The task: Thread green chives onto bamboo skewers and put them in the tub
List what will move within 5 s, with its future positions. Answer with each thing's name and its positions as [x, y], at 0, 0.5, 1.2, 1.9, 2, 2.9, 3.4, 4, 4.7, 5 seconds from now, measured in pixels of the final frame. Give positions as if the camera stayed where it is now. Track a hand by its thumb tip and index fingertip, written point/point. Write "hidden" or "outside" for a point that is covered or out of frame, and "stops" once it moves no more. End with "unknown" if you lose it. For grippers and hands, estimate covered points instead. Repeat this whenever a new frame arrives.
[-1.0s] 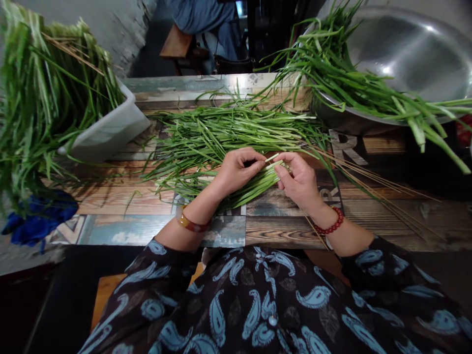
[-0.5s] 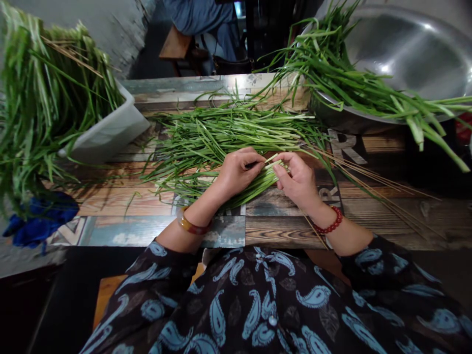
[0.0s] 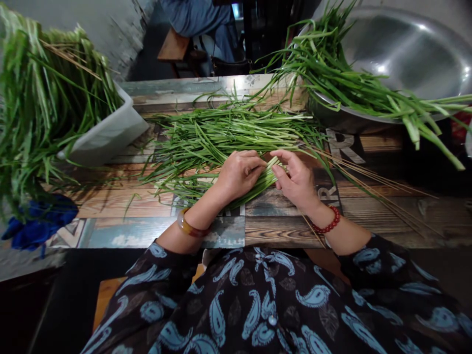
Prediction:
bunch of green chives: [258, 185] [252, 186] [237, 180] [262, 183] [261, 177] [272, 179] [256, 194] [259, 189] [257, 177] [243, 160]
thin bamboo skewer: [301, 208] [296, 199] [282, 149] [300, 132] [300, 124] [311, 122] [296, 136] [295, 132] [305, 124] [301, 146]
left hand: [264, 167]/[267, 172] [269, 171]/[263, 181] [264, 152]/[271, 150] [294, 140]/[290, 139] [286, 138]/[279, 117] [294, 130]/[275, 132] [278, 140]/[271, 153] [282, 132]/[274, 138] [299, 181]/[275, 166] [275, 194]/[245, 197]
right hand: [272, 166]/[271, 156] [274, 165]/[268, 151] [287, 153]/[276, 163] [294, 140]/[288, 162] [295, 134]/[289, 155] [301, 140]/[301, 159] [296, 147]/[290, 157] [299, 143]/[290, 158] [298, 137]/[289, 154] [281, 162]/[268, 145]

